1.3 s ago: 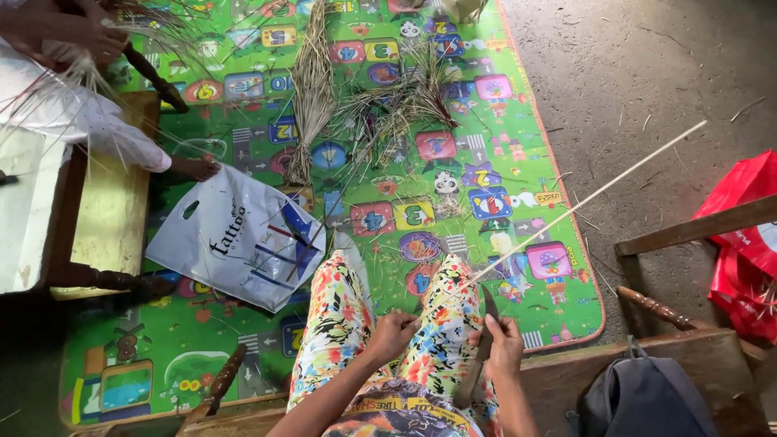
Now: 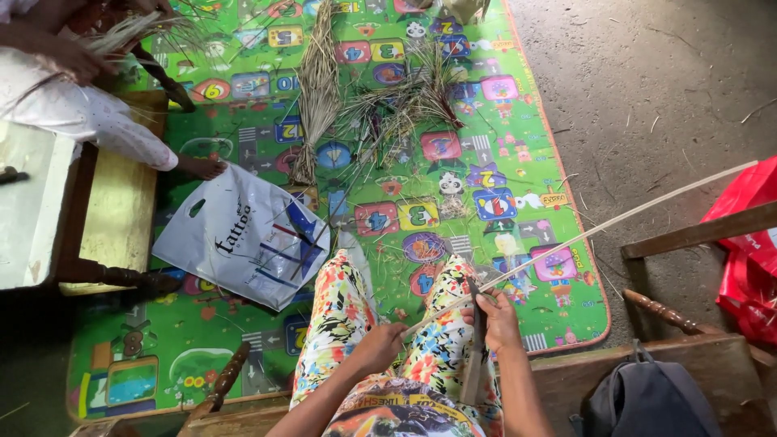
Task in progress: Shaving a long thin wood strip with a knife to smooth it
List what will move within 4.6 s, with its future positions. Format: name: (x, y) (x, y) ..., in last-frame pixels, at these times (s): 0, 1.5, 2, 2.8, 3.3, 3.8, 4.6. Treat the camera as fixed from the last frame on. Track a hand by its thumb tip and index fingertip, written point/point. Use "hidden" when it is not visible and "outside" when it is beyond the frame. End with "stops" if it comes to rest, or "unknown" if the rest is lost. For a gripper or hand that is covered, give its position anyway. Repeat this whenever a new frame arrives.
long thin wood strip: (577, 239) (544, 251) (479, 284) (452, 301) (388, 330) (337, 344) (294, 322)
knife with wooden handle: (476, 342) (473, 354) (474, 347) (470, 353) (471, 358) (487, 351) (540, 328)
left hand: (405, 333)/(411, 339) (381, 340)/(384, 344) (270, 408)/(266, 419) (439, 307)/(440, 309) (368, 336)/(375, 339) (274, 367)/(282, 370) (252, 335)/(259, 341)
right hand: (478, 295)/(483, 291) (454, 306)/(451, 297) (458, 305)/(452, 297) (454, 304)/(453, 294) (451, 308)/(449, 297) (474, 301)/(471, 290) (538, 282)/(536, 270)

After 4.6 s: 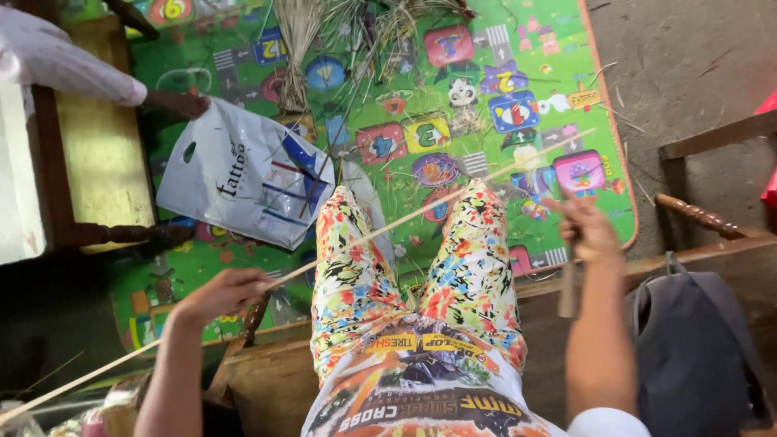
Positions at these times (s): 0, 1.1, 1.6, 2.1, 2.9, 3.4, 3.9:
long thin wood strip: (303, 269) (452, 234) (446, 238) (370, 256) (425, 222) (439, 241) (398, 261)
knife with wooden handle: (569, 252) (506, 277) (539, 271) (594, 248) (510, 270) (532, 261) (533, 250)
left hand: (262, 288)/(271, 292) (448, 238)/(450, 237) (412, 250)/(419, 249) (346, 265)/(352, 267) (435, 226)/(434, 227) (447, 240)/(449, 240) (387, 269)/(392, 270)
right hand: (569, 203)/(567, 189) (489, 233)/(492, 219) (521, 224)/(529, 207) (592, 192)/(596, 177) (492, 214)/(493, 199) (519, 210)/(524, 198) (525, 195)/(529, 183)

